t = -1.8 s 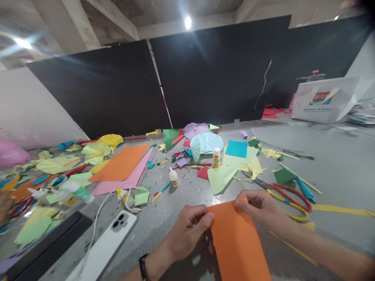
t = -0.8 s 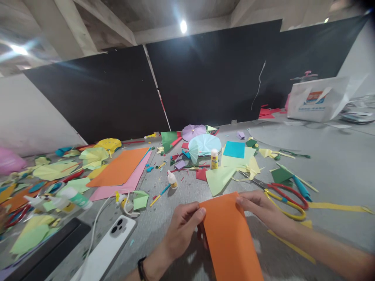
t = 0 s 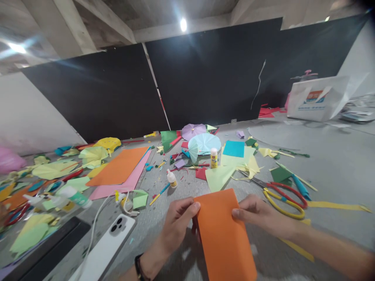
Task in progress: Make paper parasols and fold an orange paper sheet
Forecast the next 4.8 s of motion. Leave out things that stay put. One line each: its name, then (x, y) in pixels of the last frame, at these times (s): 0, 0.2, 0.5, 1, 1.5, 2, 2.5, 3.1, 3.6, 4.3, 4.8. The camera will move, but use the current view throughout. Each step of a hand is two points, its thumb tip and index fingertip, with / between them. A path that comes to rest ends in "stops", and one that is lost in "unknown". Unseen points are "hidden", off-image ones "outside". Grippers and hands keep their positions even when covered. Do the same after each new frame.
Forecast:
orange paper sheet: (224, 235) (222, 234) (220, 232) (217, 228) (213, 220) (206, 207) (209, 189) (217, 209) (226, 211) (228, 226) (222, 228)
left hand: (200, 203)/(197, 222) (199, 201)/(195, 221) (196, 198)/(193, 217) (192, 195)/(189, 212) (188, 193)/(187, 210) (181, 188)/(183, 203) (186, 191)/(187, 206) (199, 197)/(201, 207) (204, 200)/(202, 214) (203, 202)/(204, 218) (205, 205)/(207, 222)
right hand: (232, 211)/(251, 225) (232, 211)/(249, 226) (231, 213)/(253, 225) (232, 219)/(251, 235) (231, 220)/(242, 236) (229, 212)/(226, 216) (237, 184)/(233, 178) (235, 186)/(232, 181) (232, 192)/(229, 199) (230, 208)/(221, 209) (239, 228)/(215, 214)

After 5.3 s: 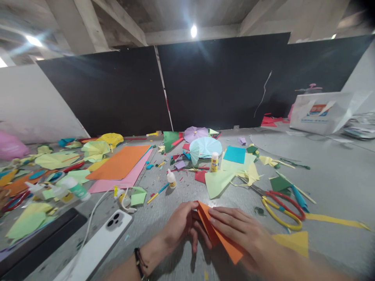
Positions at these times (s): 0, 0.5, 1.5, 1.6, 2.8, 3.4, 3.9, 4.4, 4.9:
orange paper sheet: (218, 232) (219, 233) (229, 237) (234, 244) (238, 258) (242, 263) (242, 264) (241, 266) (241, 267)
left hand: (201, 203)/(212, 216) (200, 205)/(213, 218) (208, 210)/(211, 221) (210, 215)/(214, 226) (214, 221)/(222, 233) (217, 224)/(216, 238) (215, 220)/(213, 232) (215, 223)/(212, 233) (214, 226)/(210, 235)
right hand: (248, 252)/(208, 221) (246, 252)/(209, 227) (230, 212)/(218, 212) (225, 221)/(220, 226) (221, 240)/(232, 243) (222, 244)/(231, 246) (221, 247)/(233, 246) (224, 253)/(234, 249) (223, 255)/(233, 252)

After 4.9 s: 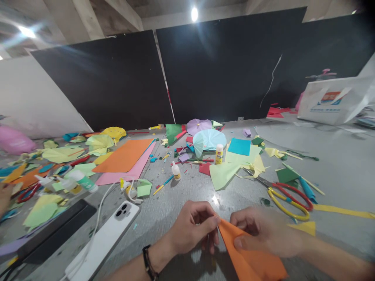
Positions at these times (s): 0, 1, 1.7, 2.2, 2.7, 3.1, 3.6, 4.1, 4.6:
orange paper sheet: (250, 256) (248, 256) (249, 251) (249, 252) (248, 251) (249, 248) (248, 248) (246, 243) (240, 215)
left hand: (222, 217)/(217, 225) (220, 213)/(216, 225) (225, 221)/(220, 231) (226, 222)/(223, 234) (231, 232)/(223, 241) (231, 231)/(227, 239) (230, 231)/(224, 241) (230, 226)/(227, 233) (225, 219)/(230, 234)
right hand: (232, 245)/(241, 241) (232, 247)/(240, 245) (229, 233)/(239, 235) (229, 233)/(236, 236) (229, 229)/(235, 237) (230, 220)/(234, 233) (230, 219)/(230, 232) (229, 216)/(230, 229) (254, 219)/(237, 216)

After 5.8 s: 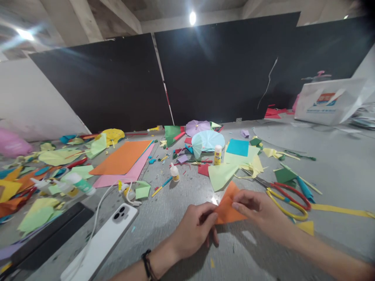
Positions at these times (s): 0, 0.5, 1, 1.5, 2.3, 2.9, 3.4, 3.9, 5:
orange paper sheet: (232, 206) (235, 216) (236, 215) (236, 219) (236, 221) (237, 222) (236, 219) (236, 219) (236, 227)
left hand: (221, 214)/(223, 221) (230, 226)/(230, 225) (225, 217)/(224, 218) (222, 213)/(223, 216) (214, 201)/(218, 210) (212, 199)/(216, 208) (211, 197)/(214, 205) (211, 198)/(214, 208) (221, 211)/(227, 227)
right hand: (231, 202)/(233, 210) (228, 210)/(230, 218) (229, 205)/(228, 213) (236, 210)/(233, 216) (232, 208)/(234, 217) (233, 209)/(235, 219) (232, 204)/(234, 207) (233, 204)/(236, 206) (232, 209)/(234, 208)

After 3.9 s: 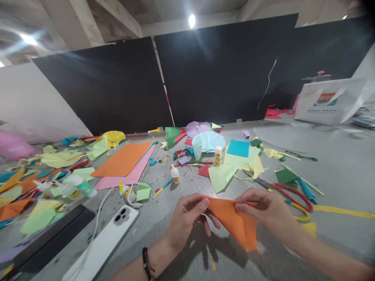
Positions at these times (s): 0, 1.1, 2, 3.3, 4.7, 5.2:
orange paper sheet: (237, 220) (237, 229) (237, 229) (236, 230) (235, 225) (234, 234)
left hand: (212, 199)/(215, 209) (222, 213)/(228, 229) (227, 226)/(227, 241) (229, 232)/(229, 254) (239, 252)/(225, 264) (227, 227)/(216, 255)
right hand: (234, 205)/(237, 207) (232, 210)/(235, 210) (233, 208)/(240, 214) (234, 209)/(229, 209) (235, 207)/(234, 210) (232, 211)/(229, 212)

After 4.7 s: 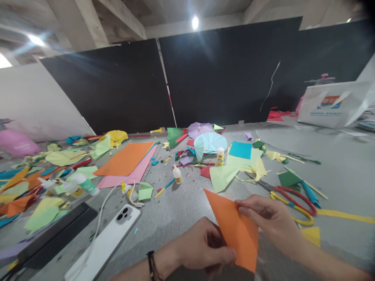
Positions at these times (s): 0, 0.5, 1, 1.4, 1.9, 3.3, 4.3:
orange paper sheet: (237, 227) (237, 237) (240, 242) (240, 242) (243, 242) (230, 221) (237, 236)
left hand: (241, 255)/(227, 267) (229, 229)/(218, 257) (218, 210)/(220, 244) (210, 202)/(218, 241) (210, 202)/(217, 239) (207, 205)/(228, 220) (216, 203)/(218, 214)
right hand: (238, 209)/(236, 212) (235, 213)/(231, 214) (233, 216)/(230, 221) (233, 215)/(231, 219) (233, 214)/(231, 217) (240, 224)/(223, 223) (230, 225)/(222, 221)

